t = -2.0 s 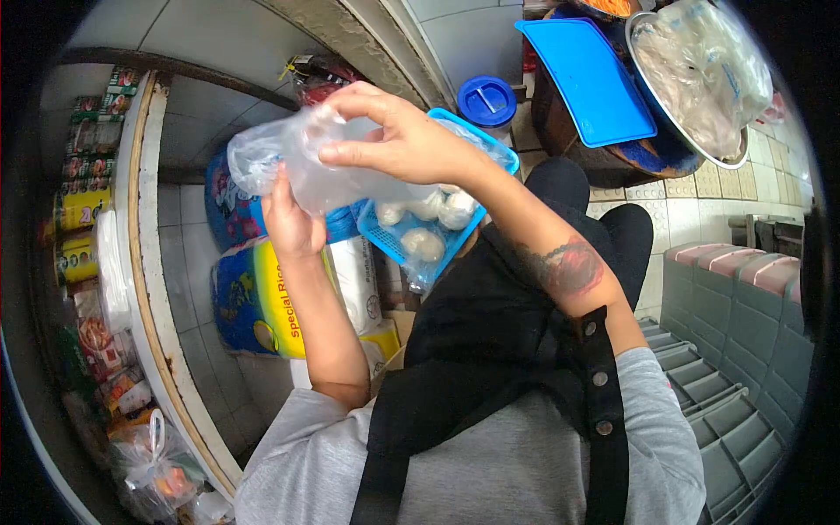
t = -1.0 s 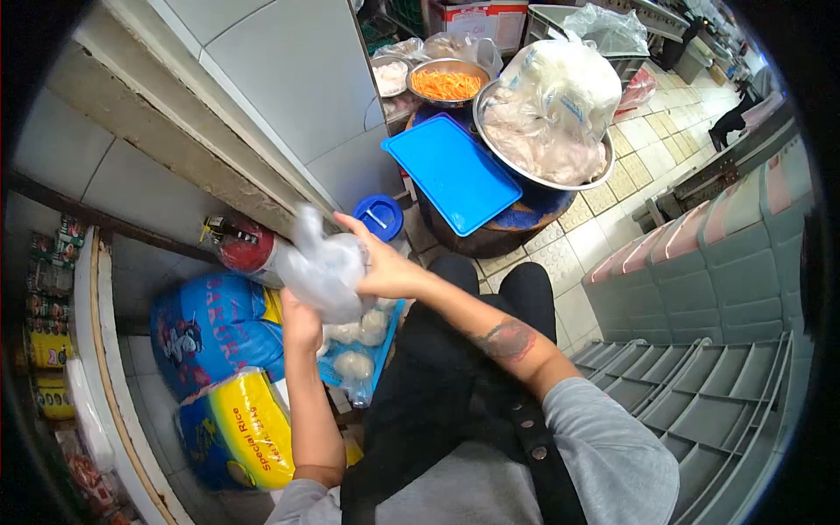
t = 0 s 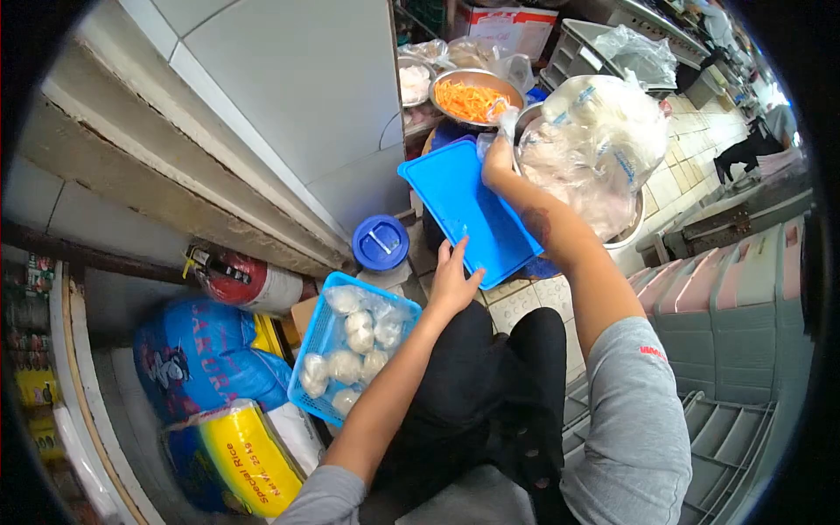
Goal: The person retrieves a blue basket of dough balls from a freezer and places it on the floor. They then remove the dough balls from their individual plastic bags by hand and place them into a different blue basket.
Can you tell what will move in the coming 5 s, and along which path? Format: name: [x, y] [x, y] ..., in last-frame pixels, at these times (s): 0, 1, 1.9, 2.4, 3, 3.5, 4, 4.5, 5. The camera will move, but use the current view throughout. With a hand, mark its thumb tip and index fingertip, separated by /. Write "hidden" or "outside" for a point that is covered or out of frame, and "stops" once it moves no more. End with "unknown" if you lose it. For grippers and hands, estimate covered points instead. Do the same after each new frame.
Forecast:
crumpled clear plastic bag: [500, 131] [489, 145] [491, 161] stops
bagged white dough ball: [314, 374] [314, 366] [318, 401] [353, 403] [370, 428] [356, 419] [376, 425] [353, 392] [355, 407]
left hand: [481, 271]/[464, 236] [326, 393]/[321, 360] [304, 417]/[294, 376] [349, 410]/[347, 370] [331, 404]/[373, 393] [365, 409]/[352, 390] [388, 425]/[391, 423] [361, 348]/[342, 351] [364, 375]/[338, 352]
right hand: [492, 153]/[496, 142] [495, 157]/[495, 155] [347, 433]/[328, 372] [361, 389]/[374, 378] [363, 416]/[352, 388] [362, 381]/[364, 374] [367, 386]/[362, 389] [376, 352]/[366, 344] [362, 366]/[367, 365]

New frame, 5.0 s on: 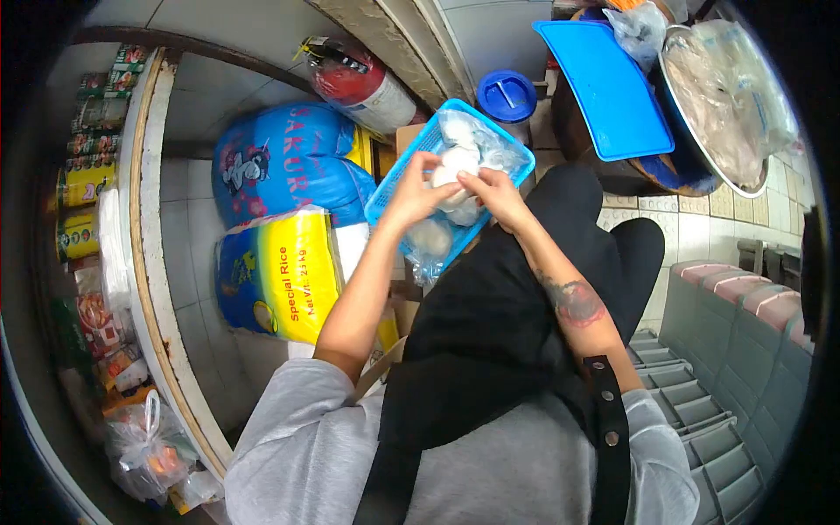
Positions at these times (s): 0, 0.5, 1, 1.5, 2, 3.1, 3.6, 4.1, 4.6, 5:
bagged white dough ball: [448, 182] [409, 214] [403, 207] [412, 211] stops
bagged white dough ball: [422, 192] [422, 192] [422, 192] [432, 190] [424, 178] [453, 232] [445, 199] [432, 208] [434, 220] [419, 212]
left hand: [460, 187]/[439, 159] [407, 215]/[396, 204] [401, 208]/[394, 205] [429, 210]/[428, 174] [426, 193]/[417, 167] [423, 169]/[456, 181] [419, 181]/[433, 178] [406, 186]/[428, 182] [422, 190]/[437, 188] [389, 186]/[427, 173]
right hand: [460, 177]/[464, 185] [444, 214]/[450, 193] [464, 218]/[472, 212] [465, 214]/[473, 205] [460, 203]/[466, 183] [450, 194]/[450, 182] [463, 169]/[471, 166] [455, 197]/[445, 180] [448, 222]/[436, 191] [474, 159]/[477, 146]

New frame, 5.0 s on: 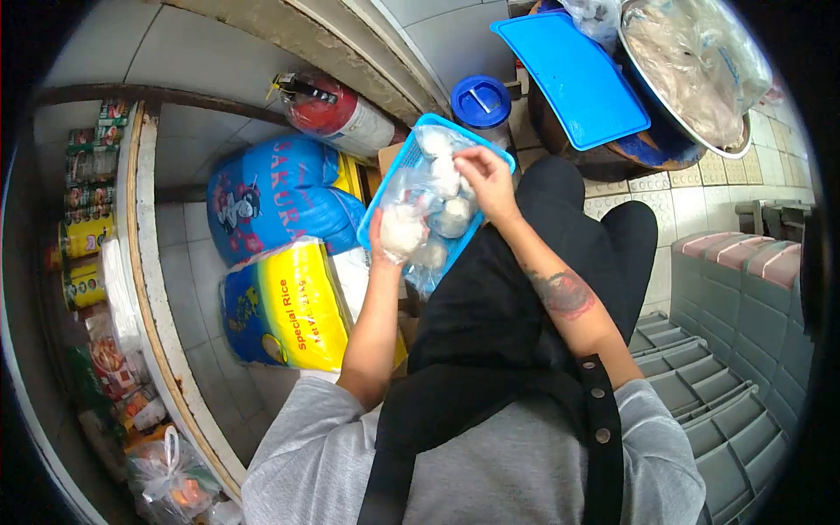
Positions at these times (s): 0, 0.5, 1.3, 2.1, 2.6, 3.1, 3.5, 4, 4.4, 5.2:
bagged white dough ball: [402, 231] [434, 238] [453, 225] [426, 216] [415, 212] [411, 216] [408, 210] stops
bagged white dough ball: [429, 255] [429, 255] [429, 255] [429, 255] [429, 255] [429, 255] [430, 253] [412, 240] [434, 205] [431, 233]
left hand: [372, 209]/[408, 191] [412, 209]/[440, 198] [462, 248]/[469, 242] [443, 229]/[422, 201] [425, 204]/[402, 188] [412, 210]/[418, 203] [411, 266]/[430, 250] [393, 220]/[400, 224] [392, 178]/[401, 173] [403, 208]/[444, 204]
right hand: [448, 171]/[450, 158] [432, 219]/[432, 202] [453, 214]/[468, 220] [446, 168]/[442, 183] [448, 202]/[457, 199] [449, 210]/[456, 205] [450, 210]/[453, 205] [441, 244]/[431, 206] [432, 232]/[432, 185] [435, 230]/[419, 191]

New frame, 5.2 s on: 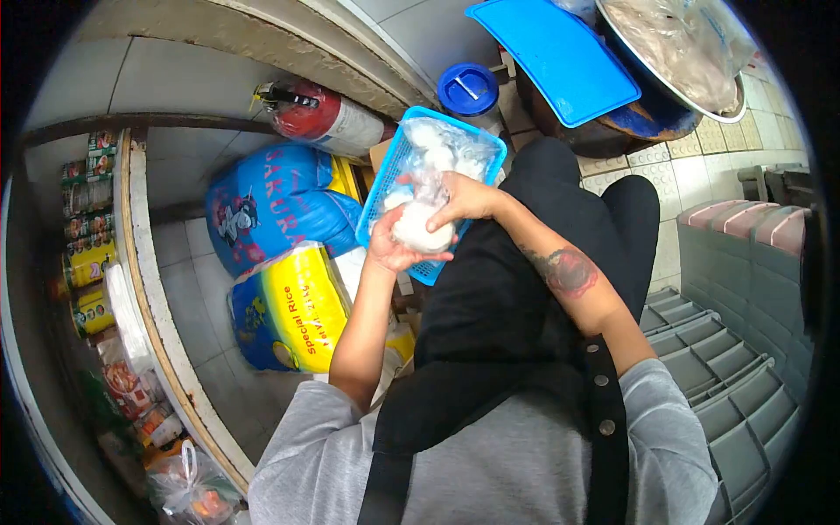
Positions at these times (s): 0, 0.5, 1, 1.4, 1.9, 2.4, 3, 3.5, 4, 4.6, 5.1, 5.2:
bagged white dough ball: [424, 227] [420, 205] [421, 201] [415, 173] [414, 168] [416, 173] [411, 178] [411, 172] stops
bagged white dough ball: [447, 212] [447, 212] [447, 212] [447, 212] [447, 212] [447, 212] [447, 212] [447, 212] [447, 212] [446, 215] [414, 205] [414, 207]
left hand: [393, 204]/[435, 197] [436, 213]/[423, 185] [443, 210]/[430, 189] [420, 155]/[409, 162] [409, 160]/[423, 165] [431, 180]/[413, 161] [409, 168]/[395, 163] [423, 185]/[415, 163] [426, 182]/[422, 155] [441, 244]/[445, 230] [386, 232]/[375, 235] [386, 230]/[374, 233]
right hand: [427, 224]/[408, 186] [426, 179]/[433, 182] [432, 193]/[425, 197] [442, 164]/[436, 149] [422, 188]/[432, 159] [423, 195]/[431, 170] [440, 173]/[444, 167] [471, 151]/[473, 147] [477, 148]/[480, 140] [473, 148]/[471, 141] [443, 219]/[402, 178] [446, 226]/[404, 183]

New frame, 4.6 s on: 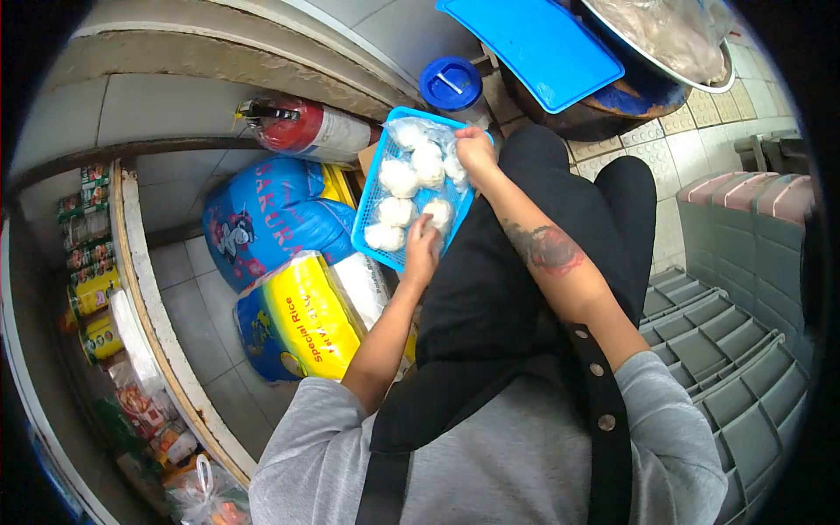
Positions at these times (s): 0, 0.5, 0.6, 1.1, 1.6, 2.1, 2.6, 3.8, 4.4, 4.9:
bagged white dough ball: [437, 214] [397, 209] [397, 211] [393, 224] [410, 206] [398, 207] [395, 258] [407, 191] [470, 116] [469, 119]
left hand: [435, 243]/[438, 229] [375, 238]/[363, 242] [375, 236]/[362, 240] [369, 223]/[352, 216] [382, 185]/[378, 173] [371, 201]/[404, 180] [390, 240]/[408, 229] [383, 184]/[399, 171] [405, 141]/[413, 122] [412, 143]/[417, 128]
right hand: [459, 144]/[455, 137] [428, 221]/[384, 182] [432, 227]/[387, 187] [430, 239]/[386, 196] [424, 239]/[394, 180] [422, 208]/[401, 179] [421, 231]/[403, 230] [409, 180]/[408, 167] [462, 113]/[468, 114] [459, 118]/[472, 117]

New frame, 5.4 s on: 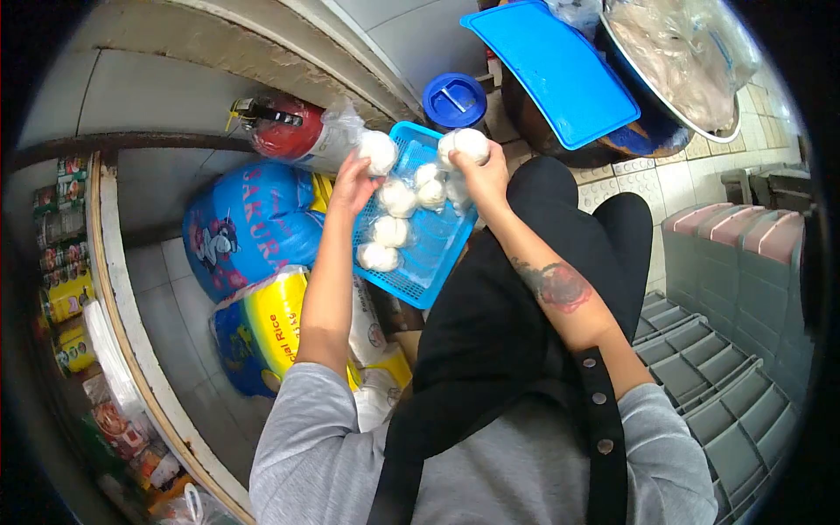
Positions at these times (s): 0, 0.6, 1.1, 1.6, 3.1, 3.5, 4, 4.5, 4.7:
bagged white dough ball: [465, 147] [394, 159] [404, 151] stops
bagged white dough ball: [375, 152] [325, 250] [352, 244] [383, 240] [415, 196] [394, 181] stops
left hand: [365, 160]/[369, 144] [309, 257]/[318, 243] [336, 248]/[345, 235] [375, 240]/[373, 228] [407, 187]/[397, 178] [393, 176]/[379, 179] [409, 176]/[384, 174] [418, 254]/[416, 223] [401, 248]/[411, 224]
right hand: [453, 154]/[481, 141] [396, 172]/[401, 143] [406, 162]/[408, 140] [437, 150]/[437, 143] [427, 185]/[426, 200] [425, 197]/[420, 189] [448, 195]/[436, 171] [451, 169]/[443, 152] [462, 173]/[458, 165]

